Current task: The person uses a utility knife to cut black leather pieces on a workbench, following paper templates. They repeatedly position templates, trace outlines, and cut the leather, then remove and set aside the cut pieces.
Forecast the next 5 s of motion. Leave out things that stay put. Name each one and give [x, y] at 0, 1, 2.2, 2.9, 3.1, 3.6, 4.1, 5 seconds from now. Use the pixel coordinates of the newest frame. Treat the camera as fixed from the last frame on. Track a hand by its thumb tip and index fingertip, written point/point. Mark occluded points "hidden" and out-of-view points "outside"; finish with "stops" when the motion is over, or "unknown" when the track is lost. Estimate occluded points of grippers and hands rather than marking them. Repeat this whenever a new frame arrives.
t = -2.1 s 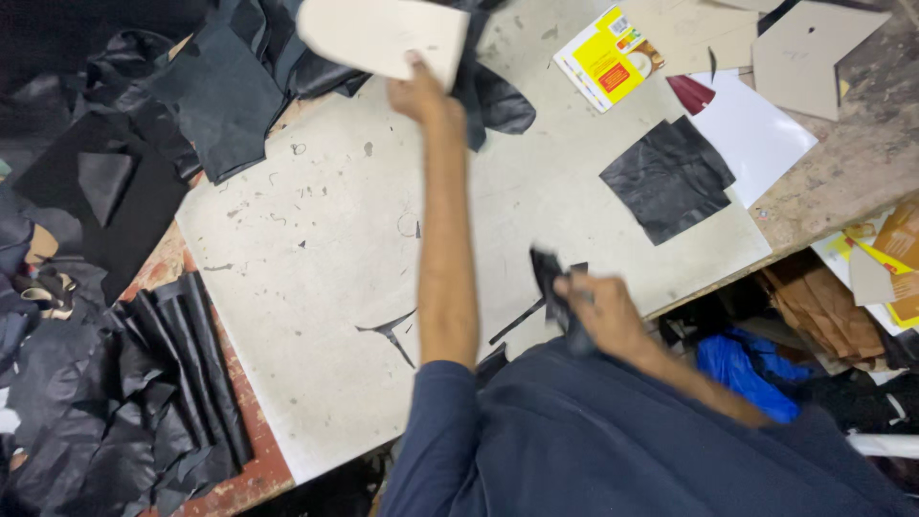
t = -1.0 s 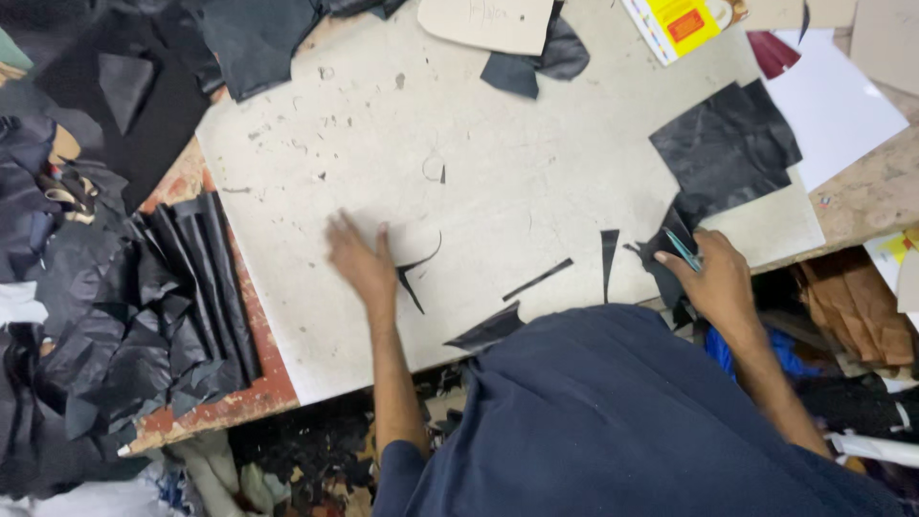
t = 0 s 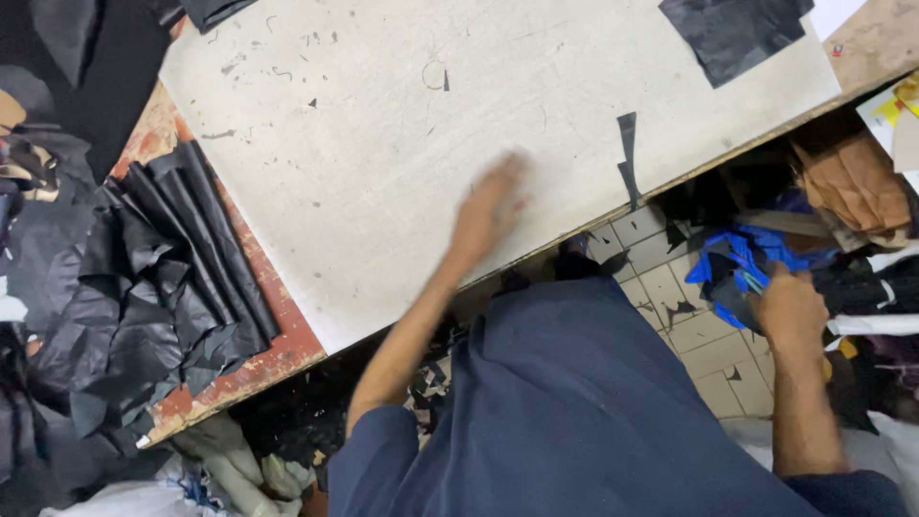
teal utility knife: [752, 283] [884, 6] [643, 165] outside [614, 19] [537, 139] [543, 149] [535, 141]
long irregular black leather piece: hidden hidden [622, 25] [578, 106] [493, 152] [386, 194] [410, 161] [403, 163]
left hand: [525, 202]/[521, 163] [563, 62]/[613, 25] [550, 158]/[532, 140] [530, 206]/[531, 199] [398, 260]/[402, 254] [260, 189]/[244, 186] [435, 176]/[413, 135] [557, 232]/[555, 160]
right hand: [746, 295]/[775, 267] [854, 20]/[861, 0] [640, 182]/[636, 178] outside [586, 24]/outside [514, 159]/[534, 155] [529, 154]/[546, 150] [525, 142]/[531, 129]

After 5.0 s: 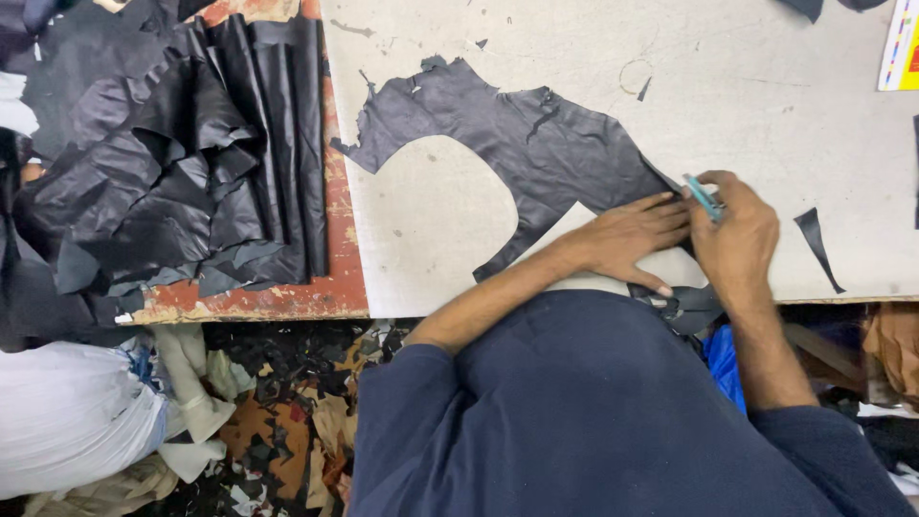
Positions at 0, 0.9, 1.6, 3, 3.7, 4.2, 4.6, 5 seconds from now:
teal utility knife: [702, 198] [702, 207] [741, 178] [658, 194] [603, 191] [858, 268] [600, 144] [697, 185]
left hand: [668, 296]/[697, 220] [460, 123]/[432, 74] [362, 132]/[320, 103] [519, 207]/[478, 113] [520, 217]/[499, 122] [521, 192]/[499, 122] [482, 107]/[502, 70] [475, 111]/[496, 71]
right hand: [690, 194]/[704, 183] [691, 201]/[713, 180] [740, 188]/[741, 180] [655, 196]/[651, 186] [537, 200]/[529, 190] [762, 239]/[747, 227] [531, 137]/[527, 133] [631, 170]/[622, 153]

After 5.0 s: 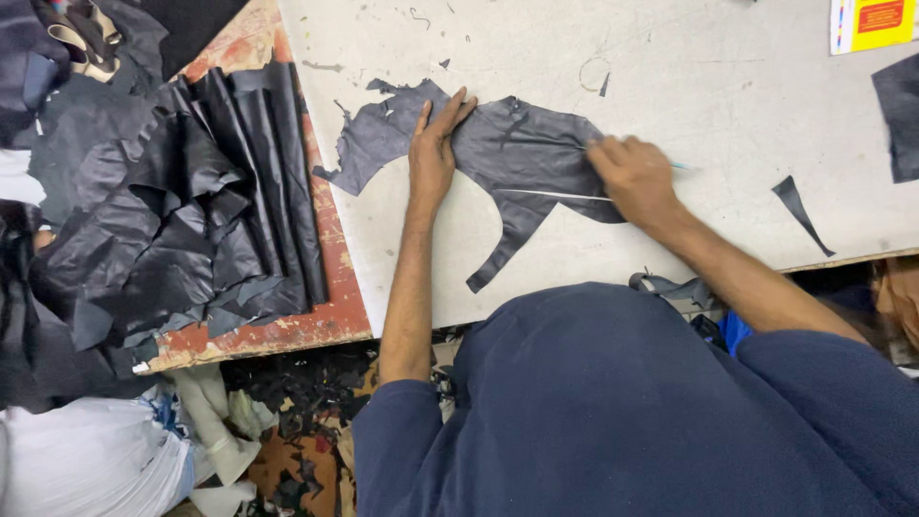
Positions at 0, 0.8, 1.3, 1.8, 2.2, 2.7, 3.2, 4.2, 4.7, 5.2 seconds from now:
teal utility knife: [672, 168] [495, 113] [550, 117] [665, 172] [658, 159] [657, 247] [662, 236] hidden hidden outside
rectangular black leather strip: hidden hidden hidden [610, 172] [610, 172] [578, 160] hidden hidden hidden hidden
V-shaped black leather offcut: hidden hidden hidden [525, 211] [525, 211] [525, 211] [525, 211] [525, 211] [546, 223] [888, 244]
left hand: [448, 127]/[463, 87] [432, 123]/[419, 74] [496, 149]/[486, 137] [605, 163]/[602, 137] [641, 157]/[633, 149] [673, 117]/[668, 109] unknown
right hand: [607, 162]/[595, 147] [501, 172]/[484, 176] [563, 125]/[563, 113] [660, 175]/[671, 174] [655, 165]/[663, 167] [653, 254]/[664, 253] [660, 248]/[662, 245] [575, 136]/[570, 132] [891, 357]/[900, 347] outside

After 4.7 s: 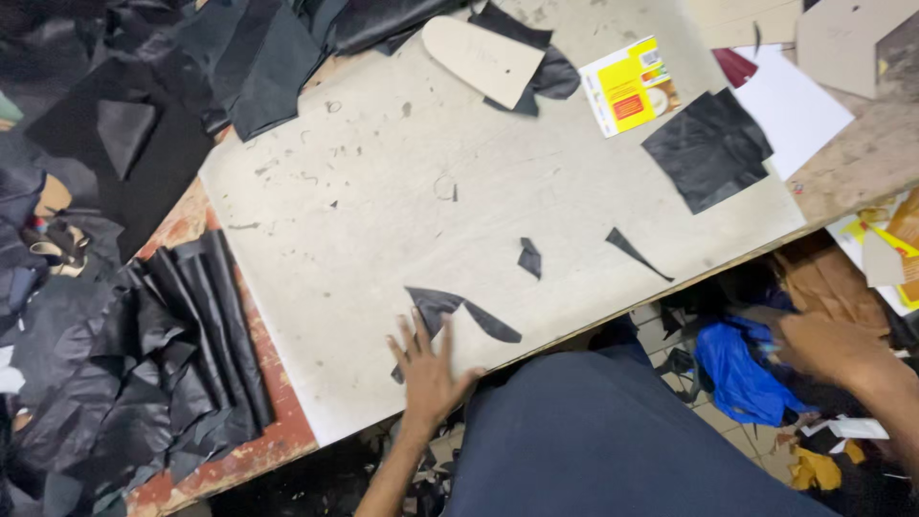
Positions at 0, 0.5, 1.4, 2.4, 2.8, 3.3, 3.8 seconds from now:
teal utility knife: hidden [753, 9] hidden [469, 173] [518, 187] [562, 180] [562, 180]
V-shaped black leather offcut: [442, 307] [683, 266] hidden [658, 280] [658, 280] [658, 280] hidden
large ragged black leather piece: hidden hidden hidden [394, 229] [357, 269] [376, 256] [373, 275]
left hand: [482, 364]/[438, 311] [772, 320]/[790, 270] [787, 250]/[787, 213] unknown
right hand: [780, 353]/[787, 342] [727, 25]/[737, 9] unknown

